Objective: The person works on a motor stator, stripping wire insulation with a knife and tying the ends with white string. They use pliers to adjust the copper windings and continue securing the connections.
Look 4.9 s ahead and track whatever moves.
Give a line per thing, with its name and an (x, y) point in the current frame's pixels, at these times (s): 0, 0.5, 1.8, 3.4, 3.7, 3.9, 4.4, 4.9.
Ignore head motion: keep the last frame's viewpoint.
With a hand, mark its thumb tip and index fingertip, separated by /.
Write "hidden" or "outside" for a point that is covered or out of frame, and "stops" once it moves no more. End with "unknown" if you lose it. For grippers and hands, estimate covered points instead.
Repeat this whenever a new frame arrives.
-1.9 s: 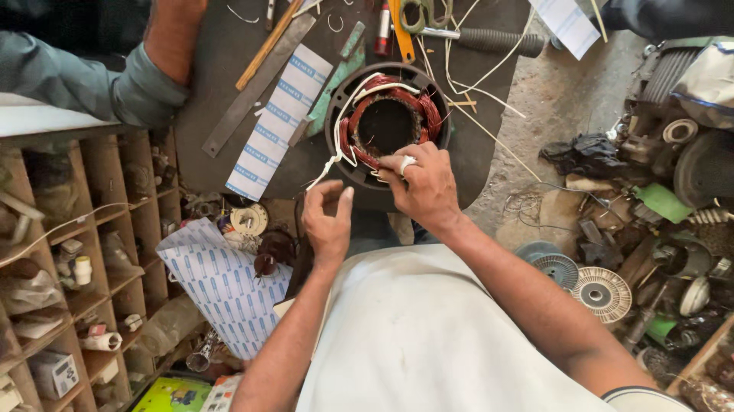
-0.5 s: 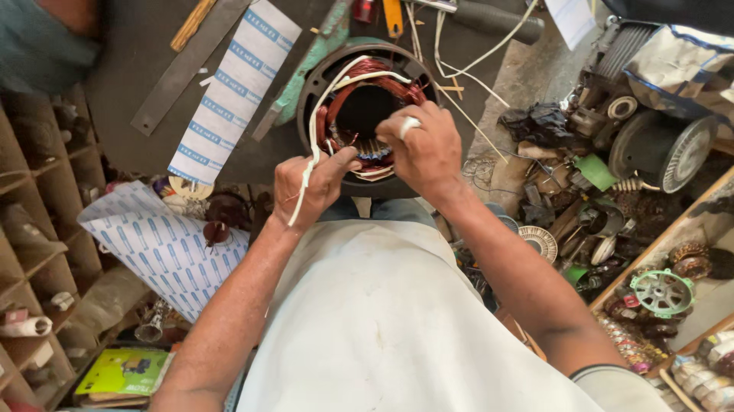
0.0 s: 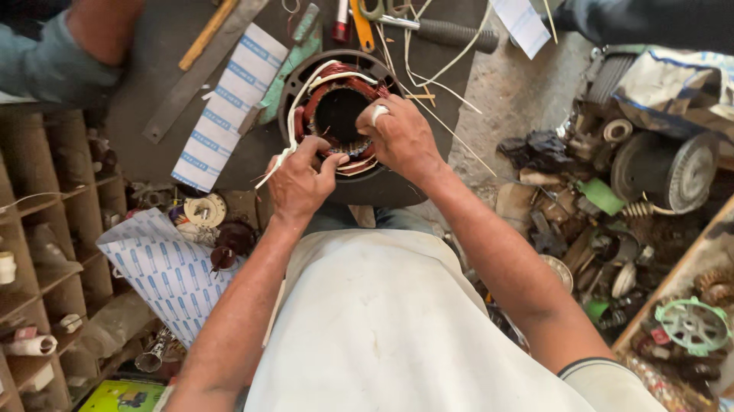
red-headed mallet with black grip: (415, 26) (415, 26) (415, 26) hidden hidden (418, 178) (406, 182) (382, 193)
left hand: (346, 155)/(328, 152) (348, 150)/(330, 149) (332, 175)/(341, 150) (337, 164)/(338, 139) (343, 172)/(342, 148) (341, 173)/(344, 154) (324, 180)/(348, 169) (324, 181)/(348, 174)
right hand: (366, 131)/(364, 128) (365, 119)/(363, 120) (346, 182)/(345, 156) outside unknown

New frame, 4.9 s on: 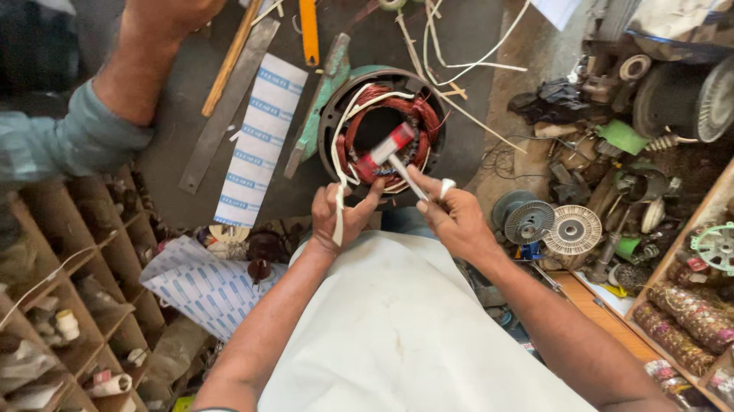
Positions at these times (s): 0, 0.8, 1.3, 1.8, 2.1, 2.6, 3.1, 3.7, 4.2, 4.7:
red-headed mallet with black grip: (423, 198) (437, 182) (445, 179) (450, 176) (447, 175) (433, 157) outside stops
left hand: (358, 192)/(383, 183) (362, 194)/(383, 182) (359, 191)/(386, 181) (359, 191)/(387, 179) (359, 191)/(385, 179) (365, 187)/(383, 172) (368, 207)/(365, 192) (378, 167)/(383, 155) (368, 158)/(380, 154) (387, 151)/(382, 143)
right hand: (421, 207)/(413, 168) (433, 196)/(423, 160) (449, 191)/(424, 156) (471, 184)/(433, 145) (442, 189)/(421, 156) (436, 166)/(427, 133) (472, 114)/(468, 113) (516, 262)/(506, 261) (529, 258)/(508, 231) (500, 242)/(498, 233)

